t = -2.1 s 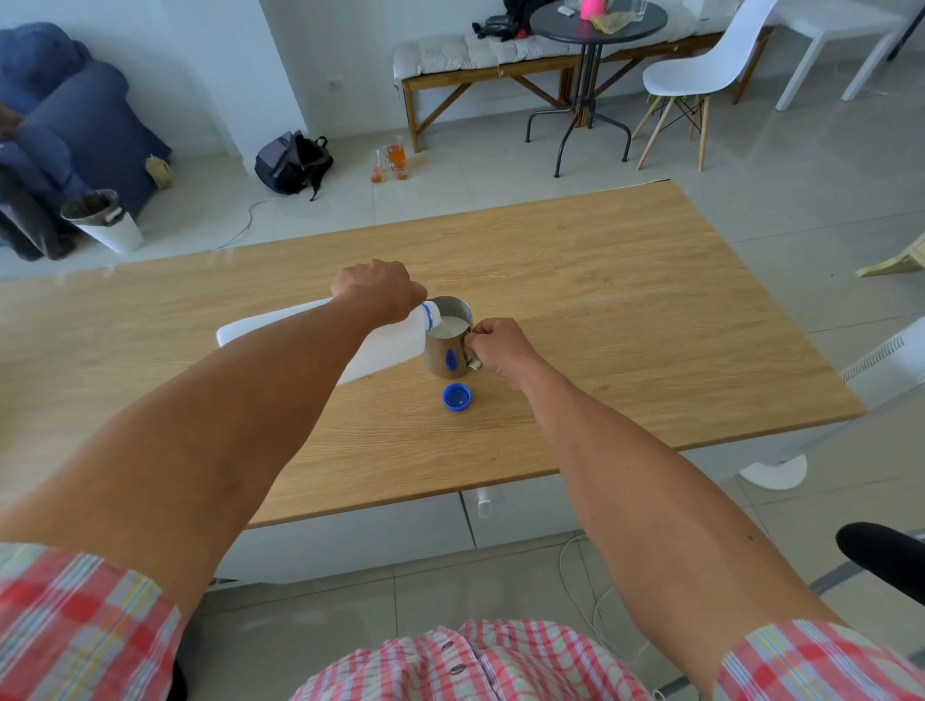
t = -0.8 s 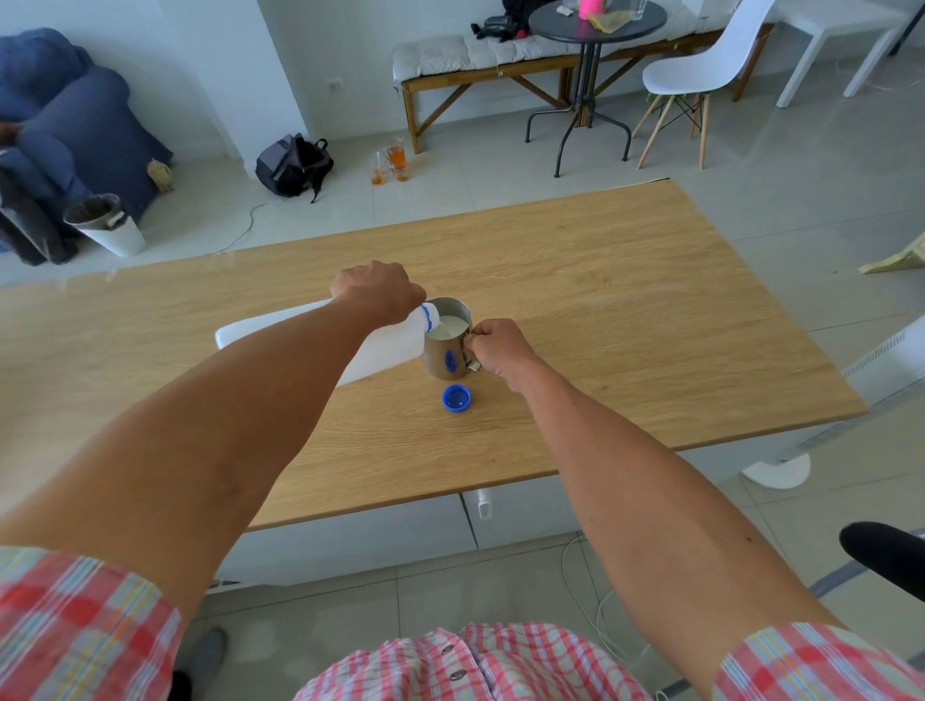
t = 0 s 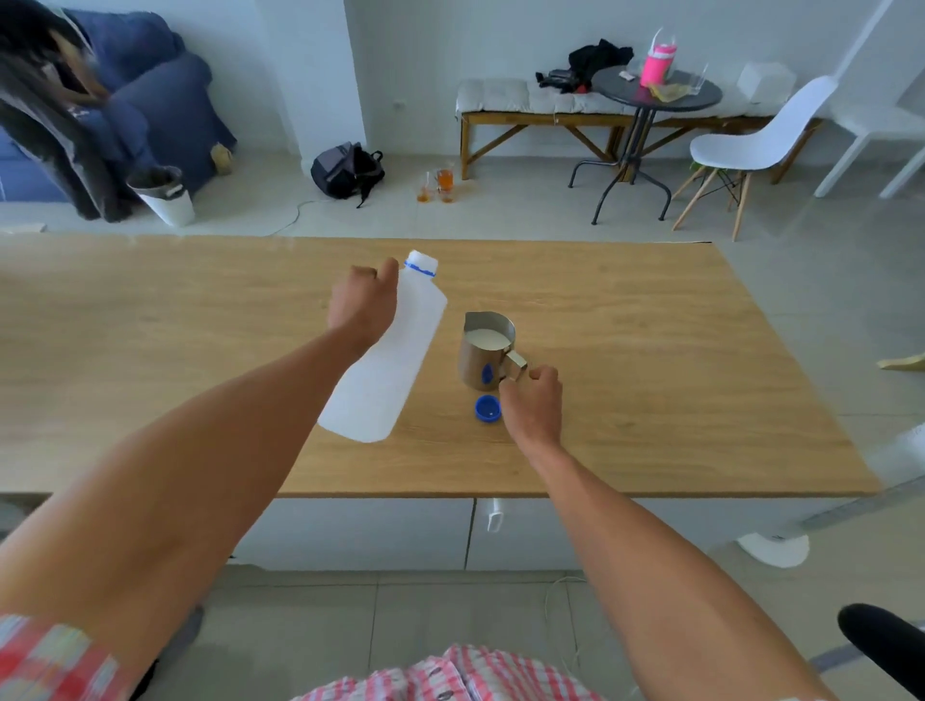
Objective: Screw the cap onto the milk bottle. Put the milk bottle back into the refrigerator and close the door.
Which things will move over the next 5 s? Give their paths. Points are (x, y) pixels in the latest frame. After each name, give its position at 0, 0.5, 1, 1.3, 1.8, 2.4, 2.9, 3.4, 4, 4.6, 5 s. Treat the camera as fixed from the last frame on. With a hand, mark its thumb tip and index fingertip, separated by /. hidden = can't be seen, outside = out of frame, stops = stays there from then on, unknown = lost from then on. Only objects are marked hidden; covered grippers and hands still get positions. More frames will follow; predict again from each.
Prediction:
white plastic milk bottle: (386, 354) (397, 348) (394, 352) (394, 354) (395, 354) (394, 355) (393, 356) (399, 359) (386, 339) (326, 403) (121, 607)
blue bottle cap: (488, 409) (490, 408) (446, 311) (404, 280) (383, 284) (382, 281) (377, 280) (384, 285) (380, 256) (276, 319) outside
left hand: (383, 269)/(371, 295) (354, 300)/(358, 337) (345, 314)/(358, 350) (346, 330)/(357, 350) (347, 325)/(356, 347) (344, 325)/(357, 348) (340, 324)/(362, 348) (342, 325)/(366, 352) (333, 311)/(333, 335) (239, 382)/(277, 423) outside/(28, 682)
right hand: (509, 380)/(525, 379) (473, 413)/(492, 406) (429, 328)/(441, 314) (392, 306)/(395, 270) (397, 303)/(364, 281) (350, 285)/(413, 279) (355, 270)/(402, 280) (349, 273)/(415, 303) (427, 346)/(398, 368) (363, 386)/(343, 417) (161, 551)/(161, 590)

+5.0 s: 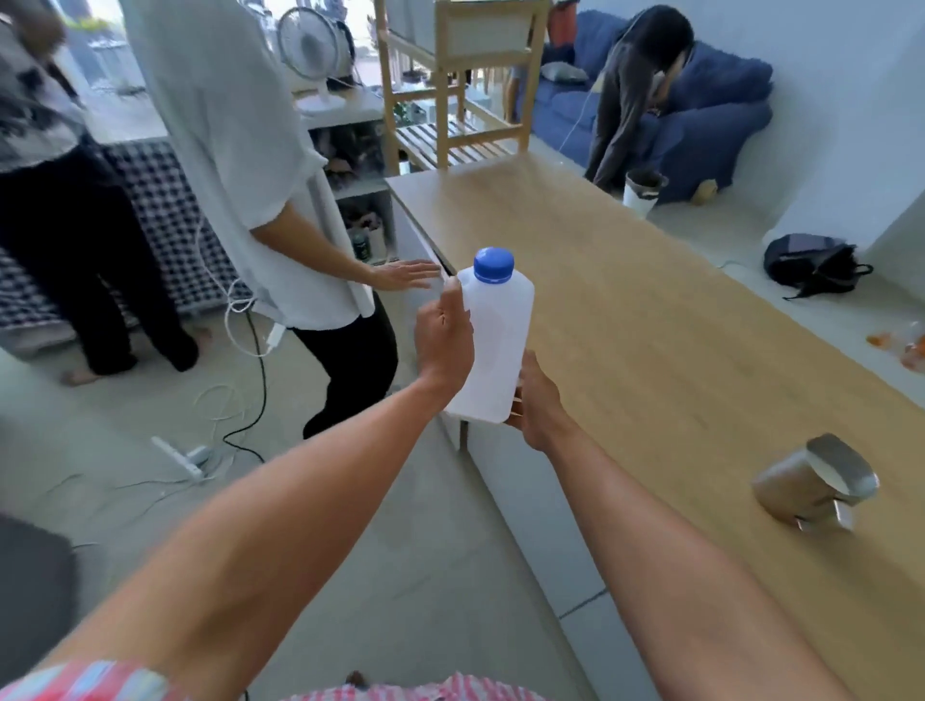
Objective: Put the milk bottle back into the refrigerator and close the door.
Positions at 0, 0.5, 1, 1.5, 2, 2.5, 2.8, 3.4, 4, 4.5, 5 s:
white plastic milk bottle: (490, 344) (164, 356) outside outside outside outside outside outside outside outside outside
blue bottle cap: (493, 263) (122, 264) outside outside outside hidden hidden hidden outside outside outside
left hand: (450, 280)/(463, 326) (57, 303)/(93, 350) outside outside outside unknown
right hand: (516, 343)/(492, 362) (216, 341)/(202, 381) outside outside outside outside outside outside outside outside outside

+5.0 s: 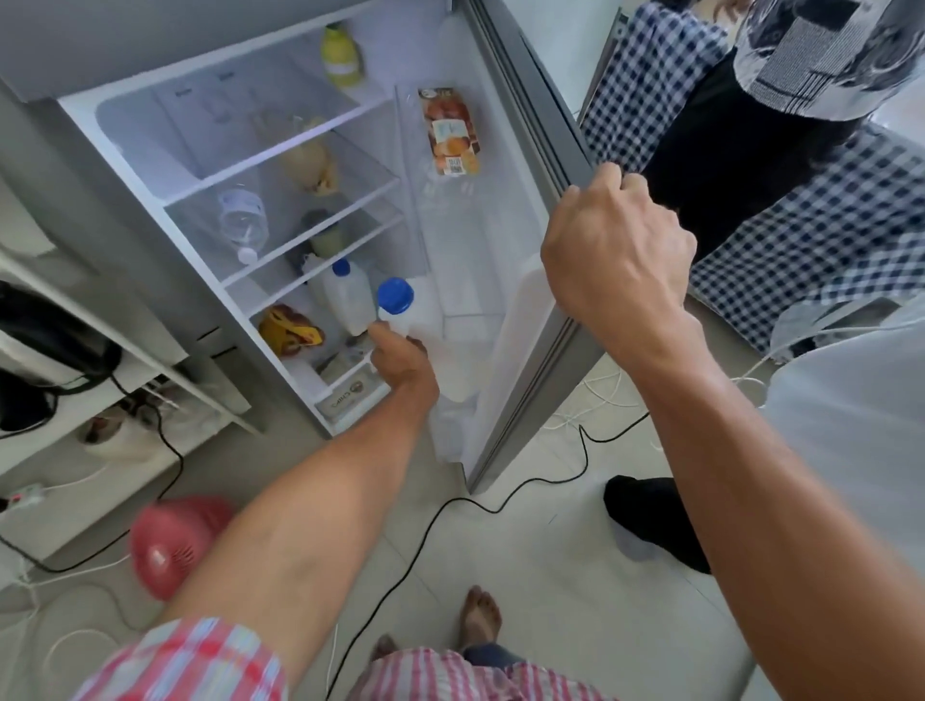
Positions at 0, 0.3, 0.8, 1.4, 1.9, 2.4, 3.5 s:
white plastic milk bottle: (434, 344) (461, 351) (463, 356) hidden hidden hidden hidden
blue bottle cap: (395, 295) (459, 291) (480, 296) hidden hidden hidden hidden
grey lower refrigerator door: (520, 289) (524, 286) (523, 288) (433, 327) (380, 291) (389, 256) (370, 249)
left hand: (387, 320)/(406, 329) (430, 323)/(446, 336) (429, 327)/(439, 342) (316, 254)/(351, 278) (161, 199)/(213, 240) (218, 201)/(137, 146) (182, 184)/(105, 126)
right hand: (590, 183)/(601, 195) (592, 182)/(606, 195) (590, 180)/(602, 192) (450, 183)/(446, 221) (336, 148)/(354, 120) (293, 170)/(291, 94) (279, 166)/(257, 69)

